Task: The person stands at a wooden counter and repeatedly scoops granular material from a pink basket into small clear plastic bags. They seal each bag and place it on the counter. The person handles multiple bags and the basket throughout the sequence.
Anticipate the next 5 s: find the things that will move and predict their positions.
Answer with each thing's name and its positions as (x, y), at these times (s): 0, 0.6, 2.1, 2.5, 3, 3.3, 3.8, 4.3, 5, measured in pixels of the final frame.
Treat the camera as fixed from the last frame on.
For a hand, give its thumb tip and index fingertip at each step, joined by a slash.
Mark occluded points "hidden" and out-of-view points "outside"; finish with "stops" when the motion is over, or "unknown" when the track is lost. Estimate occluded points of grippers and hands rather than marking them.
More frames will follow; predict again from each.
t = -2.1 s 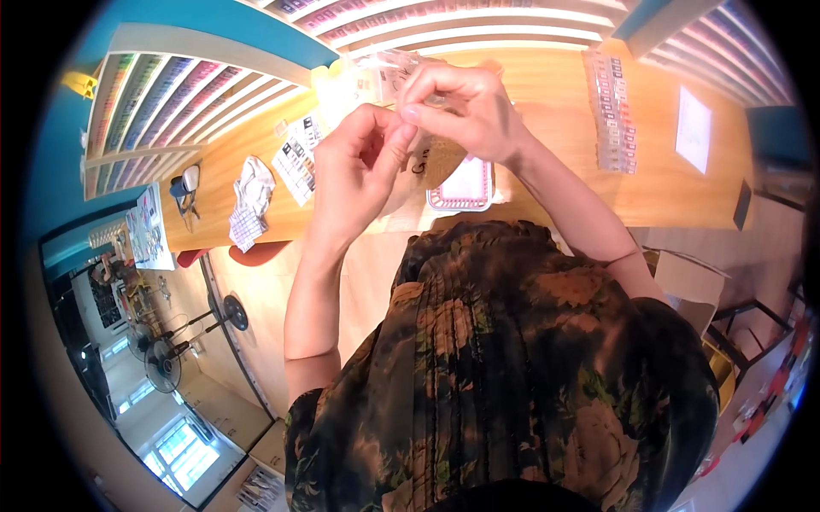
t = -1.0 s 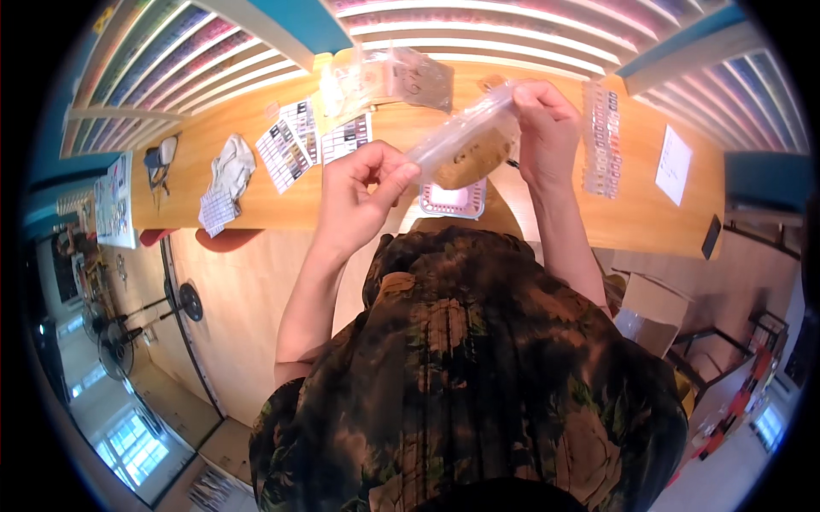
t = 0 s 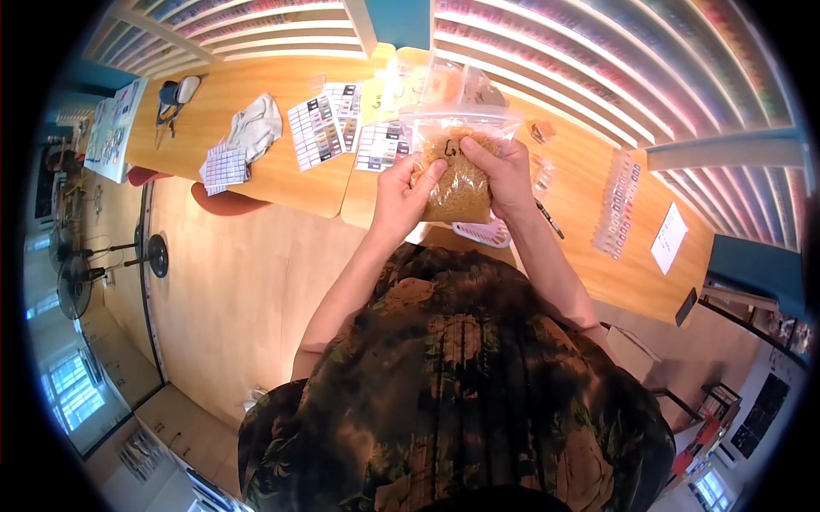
zip bag of golden-brown beads: (457, 166) (484, 155) (490, 149) (493, 144) (501, 155) (499, 162) (498, 170) (495, 173) (496, 177)
left hand: (443, 165)/(444, 158) (498, 180)/(488, 153) (488, 205)/(482, 185) (486, 185)/(480, 178) (476, 191)/(469, 132) (481, 134)/(488, 115) (482, 141)/(480, 132) (479, 145)/(479, 136) (484, 151)/(484, 142)
right hand: (466, 143)/(460, 133) (480, 150)/(480, 128) (476, 162)/(475, 122) (483, 176)/(479, 115) (484, 166)/(486, 117) (475, 184)/(474, 121) (477, 192)/(473, 134) (471, 196)/(469, 137) (470, 200)/(470, 143)

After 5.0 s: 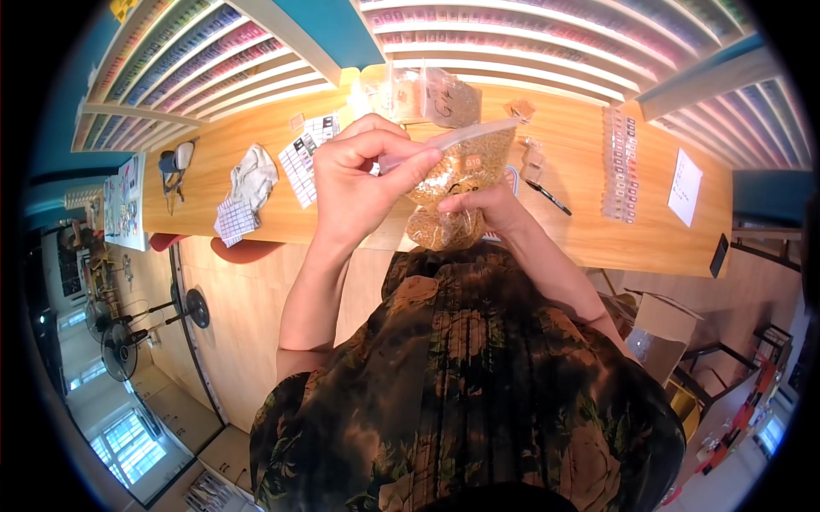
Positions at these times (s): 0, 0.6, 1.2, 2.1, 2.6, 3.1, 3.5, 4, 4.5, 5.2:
zip bag of golden-brown beads: (456, 179) (457, 179) (459, 177) (458, 167) (452, 177) (435, 197) (422, 206) (336, 186) (290, 139) (325, 153)
left hand: (431, 160)/(427, 152) (435, 160)/(431, 151) (436, 157)/(435, 150) (406, 147)/(396, 151) (419, 161)/(412, 158) (442, 157)/(434, 155) (431, 173)/(424, 169) (340, 175)/(336, 179) (295, 133)/(293, 139) (343, 127)/(334, 130)
right hand: (439, 208)/(430, 151) (440, 207)/(432, 151) (442, 203)/(437, 152) (442, 188)/(438, 131) (430, 206)/(430, 143) (418, 224)/(411, 183) (429, 235)/(418, 189) (419, 220)/(413, 190) (439, 192)/(442, 166) (479, 202)/(479, 191)

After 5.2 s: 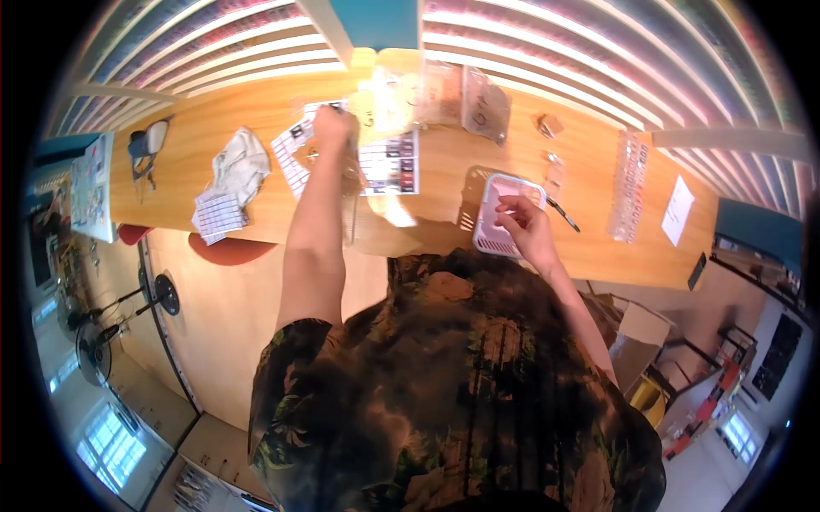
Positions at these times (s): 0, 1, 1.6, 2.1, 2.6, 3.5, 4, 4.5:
zip bag of golden-brown beads: (341, 154) (332, 170) stops
zip bag of pale yellow beads: (388, 100) (384, 108) (471, 191) (504, 202) stops
pink plastic basket: (509, 215) (498, 206) (485, 188) (484, 193) (492, 197) stops
left hand: (346, 114)/(333, 116) (343, 92)/(340, 96) (359, 111)/(369, 114) (494, 164)/(494, 169) (502, 206)/(498, 210) (509, 204)/(502, 208) (477, 201)/(472, 202) (474, 200)/(463, 198)
right hand: (501, 216)/(500, 204) (516, 227)/(519, 230) (506, 208)/(503, 205) (508, 207)/(507, 213) (514, 198)/(512, 198) (512, 197)/(513, 201) (533, 196)/(538, 199) (564, 192)/(568, 189)

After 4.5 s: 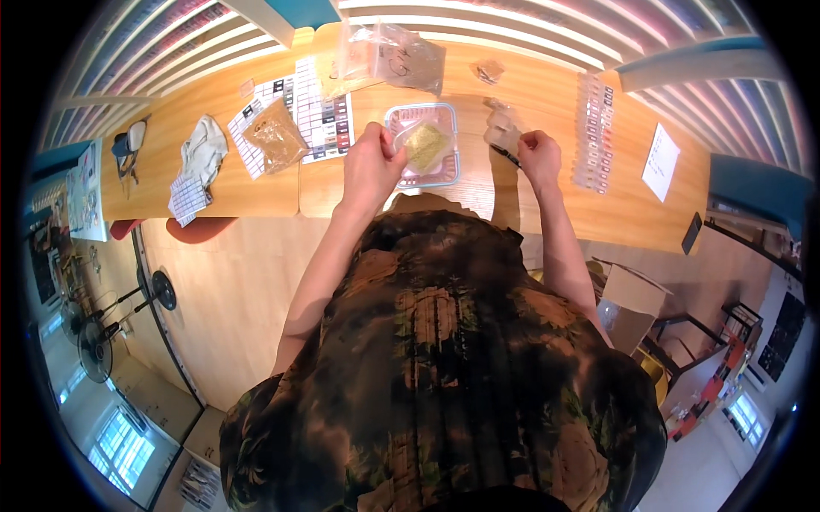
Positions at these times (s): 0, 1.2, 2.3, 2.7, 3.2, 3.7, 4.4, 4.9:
small clear plastic container: (505, 142) (443, 160) (429, 183) (434, 149) (426, 144) (437, 145) stops
left hand: (400, 149)/(386, 146) (450, 176)/(441, 140) (422, 216)/(413, 169) (412, 194)/(396, 165) (431, 173)/(422, 157) (435, 175)/(420, 156) (428, 178)/(415, 157) (438, 170)/(426, 135)
right hand: (518, 141)/(524, 139) (452, 162)/(455, 159) (458, 178)/(450, 173) (444, 151)/(454, 152) (439, 148)/(442, 147) (451, 137)/(458, 143) (461, 131)/(466, 137) (460, 131)/(461, 137)

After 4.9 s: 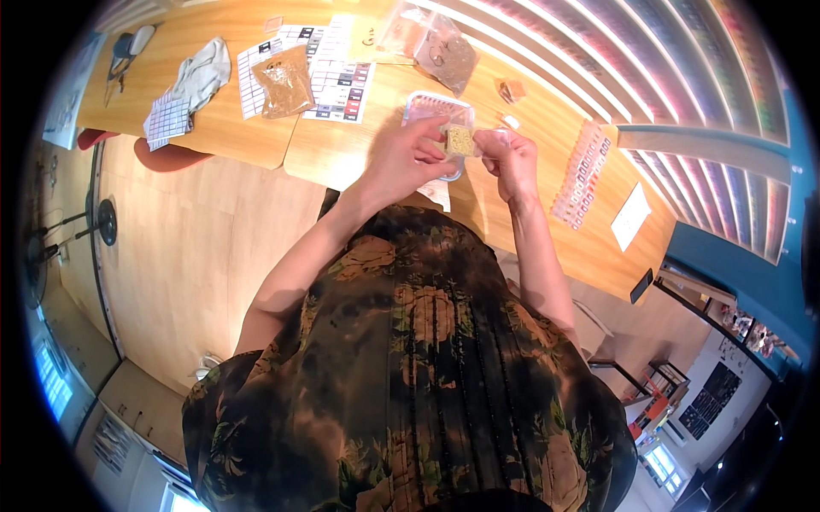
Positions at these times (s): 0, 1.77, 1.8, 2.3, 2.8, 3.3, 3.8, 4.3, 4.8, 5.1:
small clear plastic container: (460, 141) (352, 107) stops
small clear plastic container: hidden (504, 132) (505, 132) (472, 163) (463, 179) (455, 125) (437, 143) (448, 143) (450, 139) (477, 140)
left hand: (451, 162)/(449, 126) (377, 117)/(359, 99) (396, 117)/(380, 91) (470, 175)/(488, 144) (453, 195)/(461, 155) (444, 177)/(423, 160) (434, 172)/(422, 159) (440, 175)/(426, 164) (434, 175)/(422, 160) (433, 167)/(426, 142)
right hand: (480, 134)/(478, 140) (508, 137)/(508, 132) (510, 137)/(505, 130) (480, 159)/(477, 154) (482, 180)/(478, 175) (457, 124)/(465, 131) (443, 144)/(449, 144) (461, 139)/(466, 146) (467, 138)/(470, 143) (495, 143)/(493, 146)

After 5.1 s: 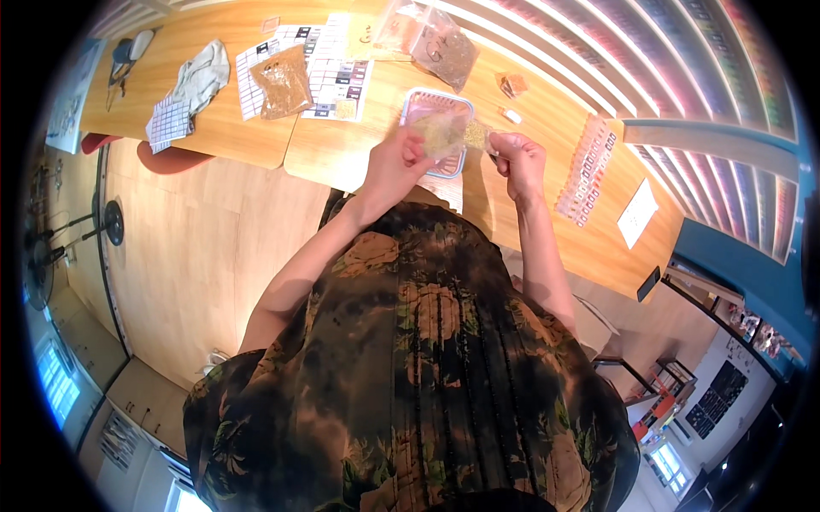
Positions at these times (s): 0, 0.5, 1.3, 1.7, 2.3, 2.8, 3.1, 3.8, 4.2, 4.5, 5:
small clear plastic container: (477, 136) (437, 130) (336, 111) (339, 107) stops
small clear plastic container: (511, 115) (511, 115) (511, 115) (508, 111) (462, 164) (473, 176) (471, 175) (434, 144) (441, 143) (448, 141) (448, 143)
left hand: (432, 164)/(424, 139) (447, 149)/(436, 114) (336, 110)/(327, 117) (336, 111)/(322, 118) (457, 181)/(468, 148) (466, 197)/(475, 158) (462, 194)/(458, 151) (430, 160)/(419, 140) (439, 163)/(432, 138) stops
right hand: (495, 139)/(493, 142) (470, 131)/(462, 120) (522, 136)/(529, 125) (510, 119)/(514, 113) (459, 168)/(464, 161) (491, 173)/(482, 163) (491, 169)/(487, 165) (444, 137)/(450, 132) (450, 135)/(454, 138) (468, 133)/(470, 138) (463, 136)/(467, 143)

